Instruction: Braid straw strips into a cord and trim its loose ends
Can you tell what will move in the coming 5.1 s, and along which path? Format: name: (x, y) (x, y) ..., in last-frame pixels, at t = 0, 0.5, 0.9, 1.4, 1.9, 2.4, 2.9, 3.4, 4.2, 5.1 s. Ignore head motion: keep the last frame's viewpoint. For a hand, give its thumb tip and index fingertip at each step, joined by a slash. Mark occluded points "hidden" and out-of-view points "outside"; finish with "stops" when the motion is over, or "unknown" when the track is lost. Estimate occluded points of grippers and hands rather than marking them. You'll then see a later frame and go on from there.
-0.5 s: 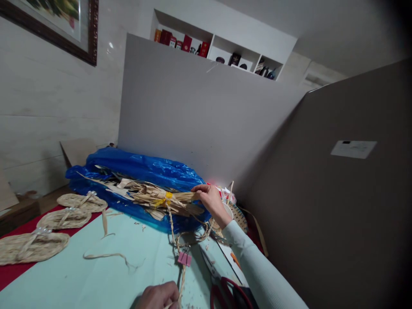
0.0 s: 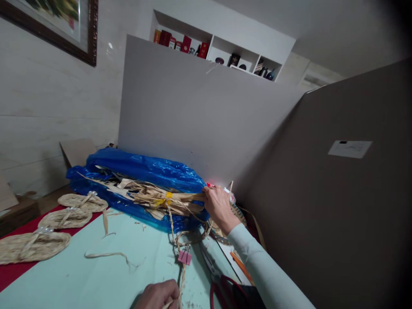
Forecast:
braided straw cord: hidden (179, 296) (172, 307) outside (178, 297) (180, 289) outside outside outside outside
wide straw husk: (190, 197) (214, 189) (208, 275) outside (189, 297) (192, 292) (194, 302) (190, 298) (190, 307) (189, 297)
right hand: (200, 196)/(202, 190) (232, 192)/(234, 188) (250, 248)/(247, 251) (229, 260)/(226, 254) (204, 222)/(206, 215) outside/(192, 290) outside outside outside outside

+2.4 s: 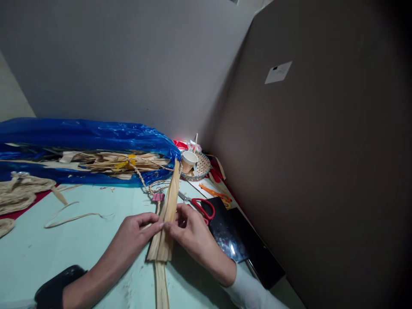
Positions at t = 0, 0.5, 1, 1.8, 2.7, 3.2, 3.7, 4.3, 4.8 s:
braided straw cord: (158, 216) (157, 229) (158, 234) (156, 234) (157, 238) (158, 237) (157, 240) (158, 224) (158, 227)
wide straw husk: (168, 215) (170, 219) (166, 218) (167, 222) (165, 218) (164, 212) (162, 213) (209, 184) (235, 189)
narrow straw strip: hidden hidden hidden hidden hidden hidden hidden (169, 246) (161, 228)
left hand: (166, 219)/(162, 228) (166, 215)/(162, 228) (168, 216)/(168, 221) (166, 214)/(169, 220) (169, 223)/(172, 218) (170, 220)/(171, 217) (171, 220)/(170, 220) (169, 221)/(165, 228) unknown
right hand: (163, 225)/(167, 213) (174, 224)/(175, 229) (179, 218)/(174, 224) (169, 227)/(174, 234) (167, 229)/(171, 229) (168, 227)/(174, 231) (168, 228)/(169, 233) (216, 190)/(216, 199) (240, 199)/(244, 199)

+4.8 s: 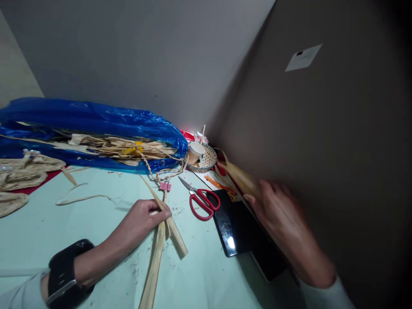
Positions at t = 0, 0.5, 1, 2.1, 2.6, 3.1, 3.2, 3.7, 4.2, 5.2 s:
braided straw cord: (165, 213) (164, 216) (165, 202) (167, 203) stops
wide straw husk: (245, 182) (223, 196) stops
narrow straw strip: (168, 214) (161, 195) (195, 210) (192, 222) (194, 238) (195, 238) (197, 237) (196, 224) (193, 231) (188, 238)
right hand: (250, 192)/(255, 192) (163, 196)/(158, 201) (186, 197)/(184, 213) (180, 197)/(178, 214) (168, 209)/(171, 212) (174, 210)/(175, 222) (175, 212)/(175, 222) (178, 201)/(179, 220) (172, 210)/(174, 213) (172, 210)/(172, 220)

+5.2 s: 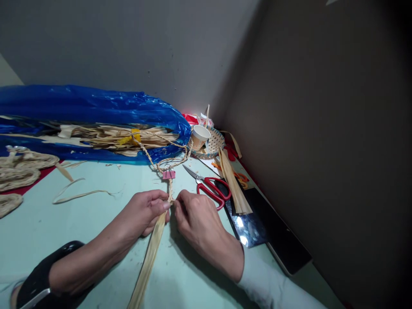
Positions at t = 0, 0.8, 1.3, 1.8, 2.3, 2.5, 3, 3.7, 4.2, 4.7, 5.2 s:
narrow straw strip: (196, 232) (205, 258) (203, 267) (198, 265) (201, 275) (207, 272) (221, 267) (200, 271) (195, 271) (203, 266) (212, 257)
left hand: (174, 198)/(172, 204) (168, 200)/(168, 208) (169, 202)/(168, 211) (169, 203)/(169, 212) (176, 197)/(173, 212) (174, 199)/(171, 211) (177, 196)/(174, 212) (167, 205)/(165, 216) (164, 211)/(162, 230) (175, 228)/(182, 226) (171, 239)/(182, 239)
right hand: (178, 202)/(178, 213) (175, 201)/(175, 217) (170, 206)/(171, 224) (163, 203)/(160, 230) (167, 210)/(163, 231) (164, 213)/(161, 227) (167, 208)/(168, 222) (170, 207)/(177, 222) (170, 205)/(176, 225) (169, 205)/(185, 219) (172, 203)/(172, 219)

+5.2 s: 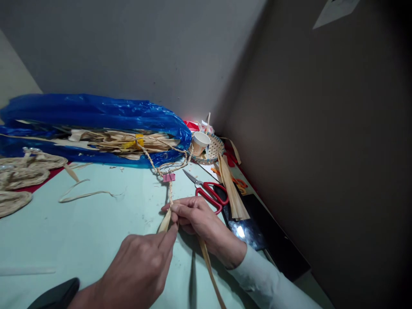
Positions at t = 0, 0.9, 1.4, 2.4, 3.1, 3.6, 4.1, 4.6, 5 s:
narrow straw strip: (207, 260) (213, 290) hidden hidden hidden hidden hidden hidden hidden
left hand: (168, 241)/(179, 241) (176, 207)/(169, 211) (180, 208)/(167, 219) (175, 211)/(171, 218) (168, 213)/(161, 230) (168, 236)/(174, 242) (178, 211)/(171, 224) (173, 217)/(161, 229) (174, 215)/(164, 227)
right hand: (171, 206)/(170, 221) (178, 217)/(180, 233) (178, 227)/(172, 229) (167, 210)/(168, 229) (172, 214)/(171, 226) (168, 212)/(171, 227) (173, 215)/(170, 230) (172, 225)/(173, 240) (167, 237)/(165, 240)

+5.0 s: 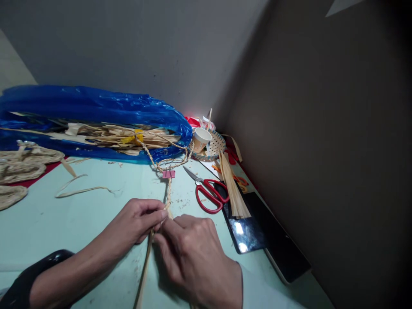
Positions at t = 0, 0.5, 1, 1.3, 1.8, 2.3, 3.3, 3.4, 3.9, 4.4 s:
left hand: (173, 212)/(163, 225) (171, 213)/(164, 231) (166, 211)/(157, 229) (163, 214)/(161, 231) (165, 230)/(171, 235) (172, 204)/(169, 219) (174, 211)/(160, 222) (174, 213)/(162, 223) (170, 210)/(166, 223) (171, 217)/(170, 224)
right hand: (166, 235)/(164, 237) (167, 214)/(169, 233) (171, 215)/(171, 225) (171, 216)/(169, 228) (167, 212)/(166, 220) (169, 211)/(172, 220) (178, 214)/(178, 228) (176, 214)/(177, 231) (179, 237)/(167, 234) (171, 216)/(168, 217)

